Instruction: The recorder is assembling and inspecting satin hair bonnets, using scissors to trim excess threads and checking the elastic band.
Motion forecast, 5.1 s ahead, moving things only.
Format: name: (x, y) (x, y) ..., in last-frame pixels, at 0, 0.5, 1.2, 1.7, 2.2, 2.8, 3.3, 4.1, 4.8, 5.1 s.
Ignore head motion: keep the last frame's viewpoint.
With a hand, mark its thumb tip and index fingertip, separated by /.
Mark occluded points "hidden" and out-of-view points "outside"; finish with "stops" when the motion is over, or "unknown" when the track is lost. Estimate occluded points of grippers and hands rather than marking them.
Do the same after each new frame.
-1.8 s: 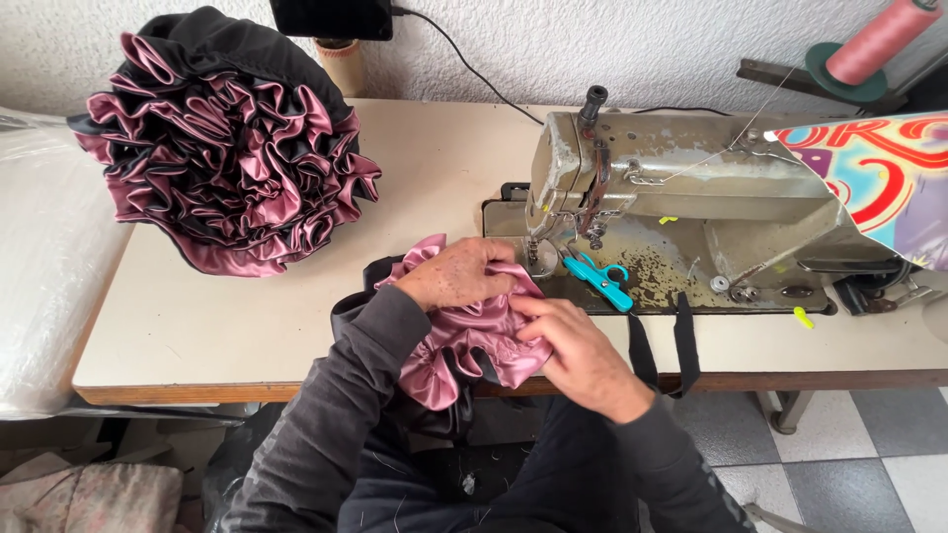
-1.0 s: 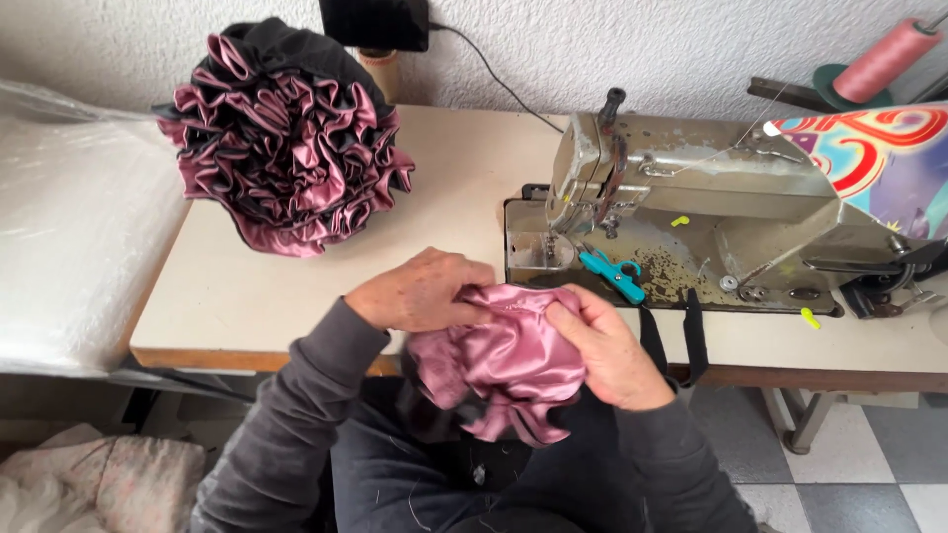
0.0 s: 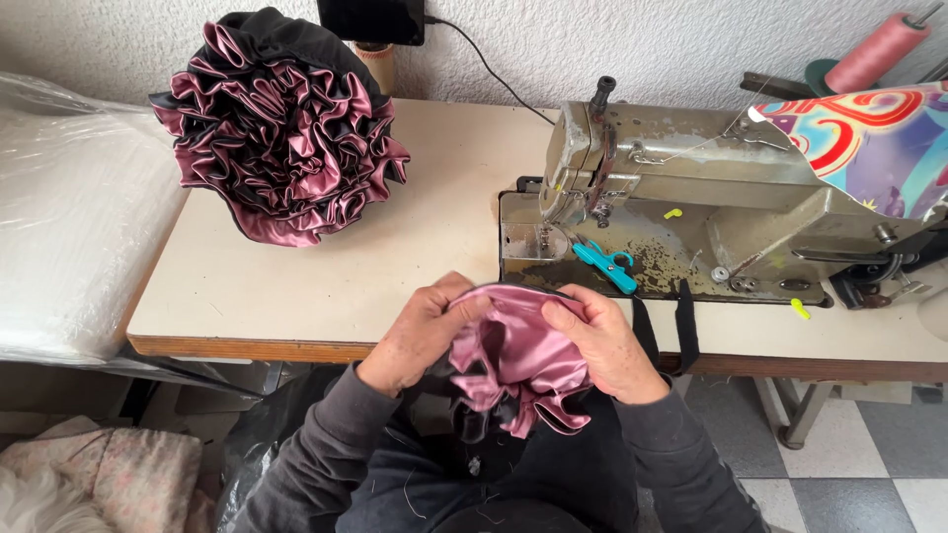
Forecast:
pink and black satin bonnet: (512, 360) (515, 372) (504, 375) (501, 374) (501, 374) (506, 370) (500, 377) (502, 383) (491, 376) (484, 380)
left hand: (485, 306)/(495, 315) (525, 338)/(525, 322) (505, 329)/(516, 326) (509, 326)/(514, 329) (505, 335)/(510, 331) (509, 336)/(505, 331) (507, 331)/(503, 323) (487, 364)/(483, 356) (477, 339)/(477, 336) (480, 347)/(482, 340)
right hand: (549, 315)/(543, 308) (540, 328)/(539, 311) (533, 327)/(529, 318) (525, 335)/(527, 332) (535, 326)/(526, 325) (529, 333)/(529, 327) (510, 354)/(509, 340) (521, 347)/(521, 341) (507, 332)/(512, 320) (504, 338)/(504, 333)

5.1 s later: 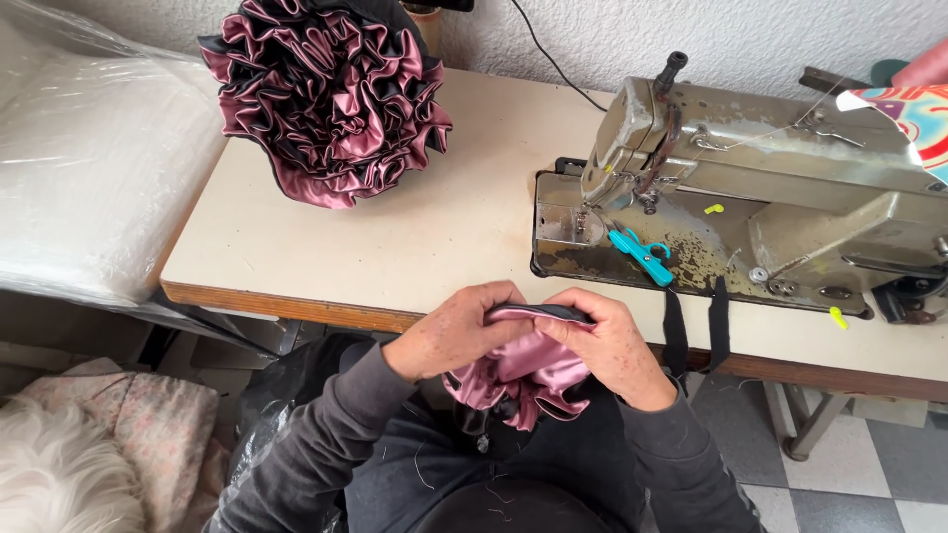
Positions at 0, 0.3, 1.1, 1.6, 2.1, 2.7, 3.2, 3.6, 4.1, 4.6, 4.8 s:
pink and black satin bonnet: (518, 364) (516, 355) (512, 358) (525, 361) (521, 370) (507, 355) (516, 360) (514, 345) (502, 302) (494, 335) (490, 326)
left hand: (519, 331)/(520, 324) (498, 342)/(495, 328) (516, 330)/(528, 309) (522, 325)/(519, 316) (512, 346)/(513, 333) (500, 330)/(486, 322) (485, 343)/(489, 324) (465, 306)/(466, 264) (334, 269)/(330, 242) (468, 373)/(452, 295) (535, 376)/(484, 285)
right hand: (541, 324)/(541, 319) (551, 317)/(548, 309) (535, 325)/(539, 322) (529, 343)/(517, 324) (536, 339)/(536, 335) (531, 329)/(545, 329) (548, 327)/(545, 317) (561, 314)/(552, 294) (648, 283)/(654, 277) (545, 304)/(545, 290) (530, 303)/(529, 289)

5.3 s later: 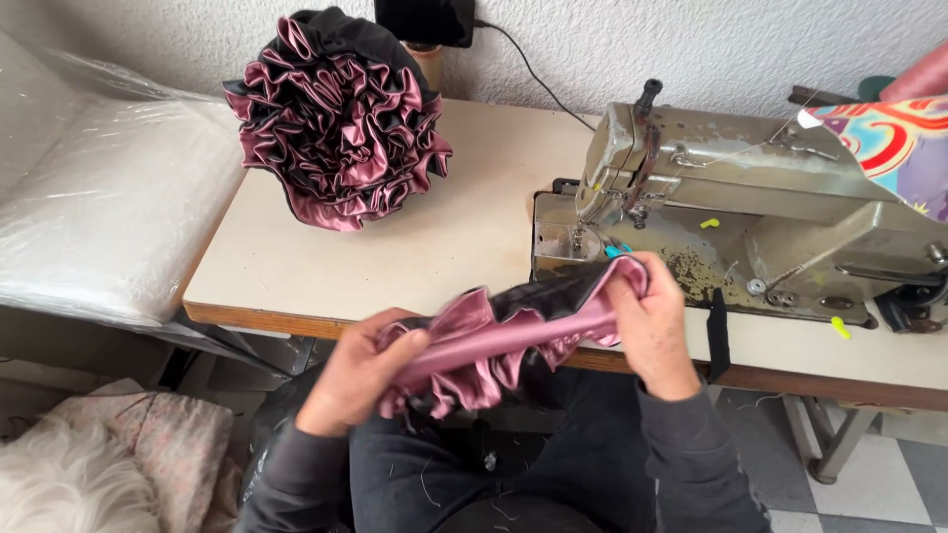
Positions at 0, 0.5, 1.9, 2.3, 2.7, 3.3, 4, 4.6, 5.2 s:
pink and black satin bonnet: (504, 343) (507, 363) (498, 358) (494, 358) (481, 354) (477, 353) (486, 357) (480, 365) (489, 361)
left hand: (422, 332)/(437, 334) (453, 326)/(446, 281) (492, 319)/(486, 322) (490, 315)/(505, 321) (456, 312)/(454, 314) (453, 333)/(450, 322) (472, 319)/(475, 318) (485, 328)/(491, 329) (479, 331)/(478, 314)
right hand: (604, 275)/(606, 267) (520, 310)/(515, 300) (522, 326)/(523, 313) (521, 323)/(525, 313) (521, 327)/(527, 322) (504, 327)/(505, 319) (493, 326)/(495, 319) (495, 328)/(499, 315) (505, 324)/(509, 321)

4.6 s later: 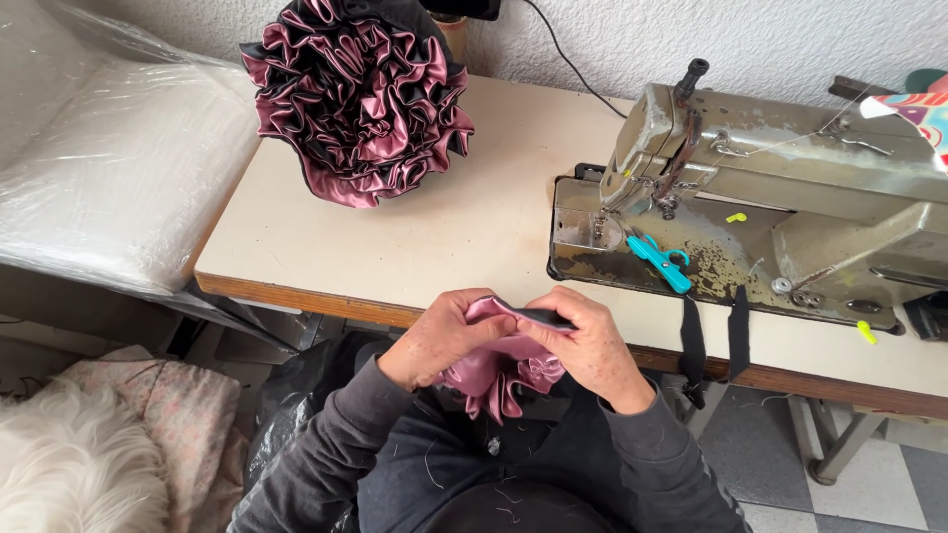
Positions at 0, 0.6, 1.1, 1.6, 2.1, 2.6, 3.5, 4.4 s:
pink and black satin bonnet: (504, 363) (513, 360) (503, 368) (525, 367) (516, 366) (509, 374) (522, 360) (527, 357)
left hand: (511, 325)/(516, 326) (505, 329)/(503, 310) (512, 329)/(514, 319) (511, 340)/(508, 324) (512, 324)/(511, 316) (505, 331)/(515, 315) (517, 323)/(510, 323) (505, 318)/(508, 318)
right hand: (521, 326)/(525, 313) (531, 322)/(534, 318) (529, 322)/(536, 312) (532, 329)/(537, 325) (528, 325)/(532, 310) (532, 335)/(535, 331) (578, 309)/(564, 320) (563, 346)/(566, 302)

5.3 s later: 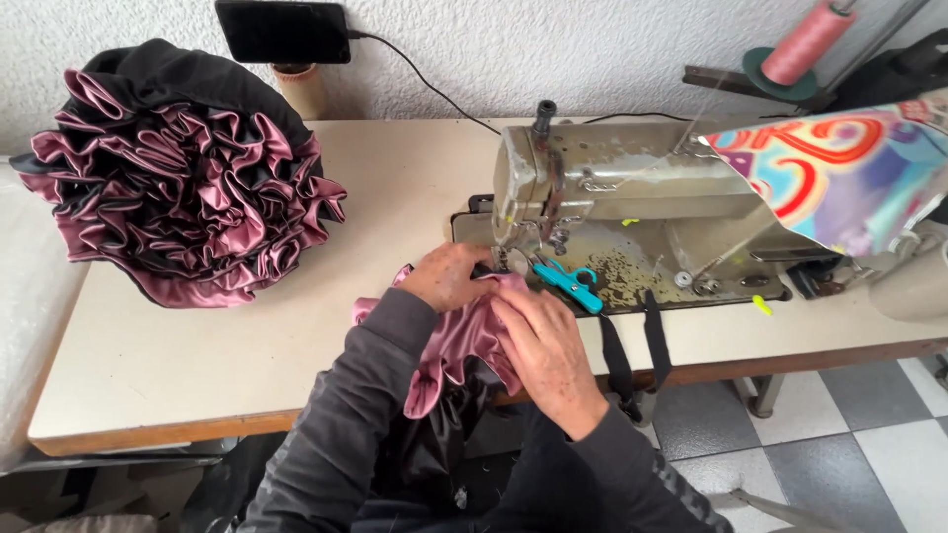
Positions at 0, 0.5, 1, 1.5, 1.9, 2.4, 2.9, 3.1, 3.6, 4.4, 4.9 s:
pink and black satin bonnet: (452, 355) (453, 346) (453, 332) (456, 332) (458, 330) (455, 332) (439, 323) stops
left hand: (492, 286)/(488, 267) (484, 265)/(472, 261) (496, 245)/(500, 228) (504, 248)/(500, 231) (504, 249)/(499, 230) (481, 247)/(483, 234) (479, 304)/(495, 275) (478, 304)/(497, 278) (480, 305)/(500, 278) (480, 320)/(506, 289) (481, 318)/(504, 288)
right hand: (501, 337)/(497, 300) (502, 334)/(493, 307) (502, 319)/(501, 287) (501, 326)/(501, 292) (504, 330)/(503, 293) (507, 345)/(506, 298) (515, 327)/(509, 314) (513, 327)/(510, 312) (509, 330)/(511, 314) (523, 295)/(511, 266) (524, 295)/(514, 264)

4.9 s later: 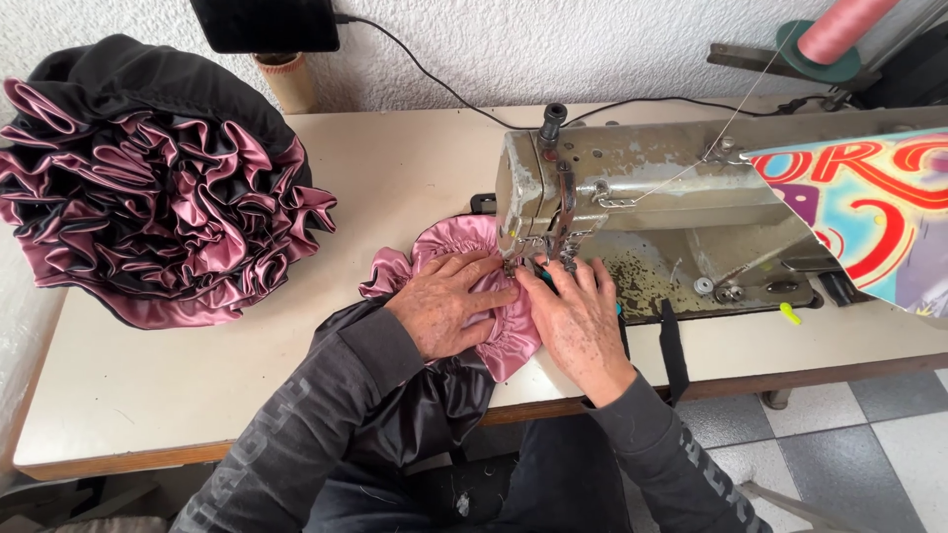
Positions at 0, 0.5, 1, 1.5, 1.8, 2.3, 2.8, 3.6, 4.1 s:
left hand: (488, 329)/(512, 296) (491, 328)/(512, 293) (479, 327)/(501, 307) (491, 343)/(504, 312) (491, 349)/(507, 311) (495, 344)/(510, 307) (495, 333)/(508, 297) (495, 334)/(502, 296) (498, 325)/(503, 286)
right hand: (534, 303)/(524, 270) (534, 302)/(525, 268) (513, 369)/(516, 327) (522, 350)/(519, 335) (517, 353)/(516, 331) (514, 352)/(515, 325) (513, 352)/(514, 318) (514, 346)/(512, 312) (514, 342)/(514, 308)

